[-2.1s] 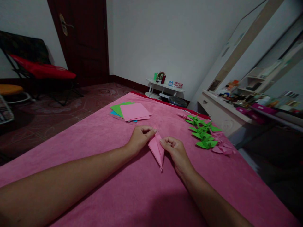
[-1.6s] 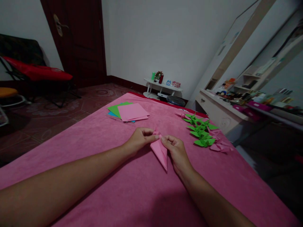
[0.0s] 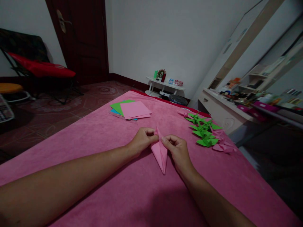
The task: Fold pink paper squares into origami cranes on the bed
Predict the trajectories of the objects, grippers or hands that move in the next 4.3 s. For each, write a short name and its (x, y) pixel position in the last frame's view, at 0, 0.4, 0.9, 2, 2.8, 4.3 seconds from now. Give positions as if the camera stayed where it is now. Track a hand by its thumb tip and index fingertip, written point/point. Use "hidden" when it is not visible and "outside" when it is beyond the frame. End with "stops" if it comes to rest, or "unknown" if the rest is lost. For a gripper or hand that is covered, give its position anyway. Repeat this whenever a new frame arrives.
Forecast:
partly folded pink origami paper: (160, 151) (161, 151) (160, 153) (161, 149) (159, 156) (155, 126)
left hand: (162, 138)/(155, 141) (162, 136)/(156, 142) (163, 136)/(157, 142) (162, 132)/(160, 126) (168, 137)/(165, 132) (164, 135)/(159, 134)

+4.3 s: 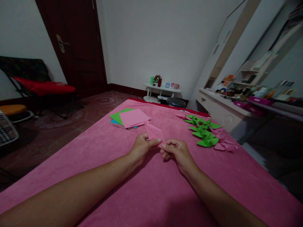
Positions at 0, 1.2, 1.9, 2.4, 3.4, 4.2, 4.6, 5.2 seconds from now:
partly folded pink origami paper: (153, 132) (157, 134) (154, 139) (158, 136) (159, 143) (158, 143) (159, 141) (162, 143)
left hand: (162, 141)/(158, 140) (150, 125)/(149, 129) (156, 131)/(153, 135) (153, 132)/(150, 129) (147, 144)/(151, 146) (153, 145)/(154, 136) (153, 138)/(154, 139) (156, 141)/(157, 141)
right hand: (162, 144)/(163, 149) (165, 144)/(166, 148) (161, 147)/(162, 151) (167, 140)/(168, 145) (175, 148)/(168, 148) (168, 146)/(169, 146) (169, 141)/(172, 143) (167, 143)/(168, 144)

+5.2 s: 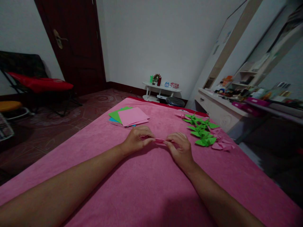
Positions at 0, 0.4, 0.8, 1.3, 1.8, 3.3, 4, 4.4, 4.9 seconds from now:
partly folded pink origami paper: (160, 141) (160, 138) (159, 143) (158, 143) (157, 137) (162, 148) stops
left hand: (155, 139)/(155, 140) (155, 139)/(155, 138) (155, 138)/(152, 140) (153, 139)/(152, 138) (153, 135)/(152, 135) (159, 139)/(158, 138) (157, 140)/(155, 135) stops

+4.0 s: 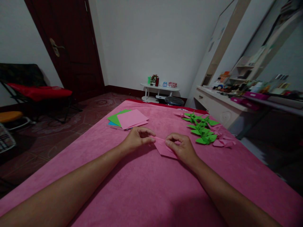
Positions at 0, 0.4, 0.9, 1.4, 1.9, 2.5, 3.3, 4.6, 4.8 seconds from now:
partly folded pink origami paper: (163, 147) (163, 147) (162, 147) (162, 148) (163, 149) (164, 151) (164, 154) (163, 150) (163, 152)
left hand: (156, 141)/(155, 137) (156, 142)/(153, 138) (155, 141)/(155, 136) (155, 139)/(155, 139) (157, 141)/(157, 138) (160, 141)/(159, 139) (159, 141)/(159, 142) (159, 139)/(157, 139) (160, 142)/(159, 142)

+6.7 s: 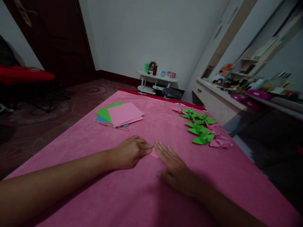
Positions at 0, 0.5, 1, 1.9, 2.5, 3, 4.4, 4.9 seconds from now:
partly folded pink origami paper: (155, 152) (156, 151) (155, 149) (151, 148) (149, 148) (150, 149) (157, 150) (157, 149)
left hand: (144, 156)/(156, 152) (138, 170)/(149, 149) (139, 156)/(144, 146) (157, 201)/(160, 155) (158, 203)/(156, 155) (155, 201)/(154, 155) (155, 158)/(153, 156) (154, 154)/(155, 154)

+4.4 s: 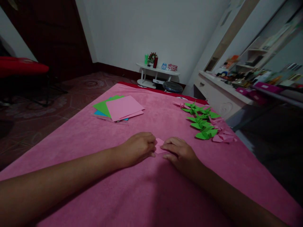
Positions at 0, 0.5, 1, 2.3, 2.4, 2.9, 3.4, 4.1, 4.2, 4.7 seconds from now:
left hand: (157, 155)/(155, 152) (155, 151)/(157, 150) (153, 147)/(153, 151) (153, 150)/(156, 151) (153, 149)/(155, 151) (153, 147)/(152, 150) stops
right hand: (163, 154)/(161, 149) (163, 150)/(160, 150) (164, 148)/(163, 153) (165, 151)/(161, 151) (166, 150)/(162, 153) (164, 147)/(165, 151) stops

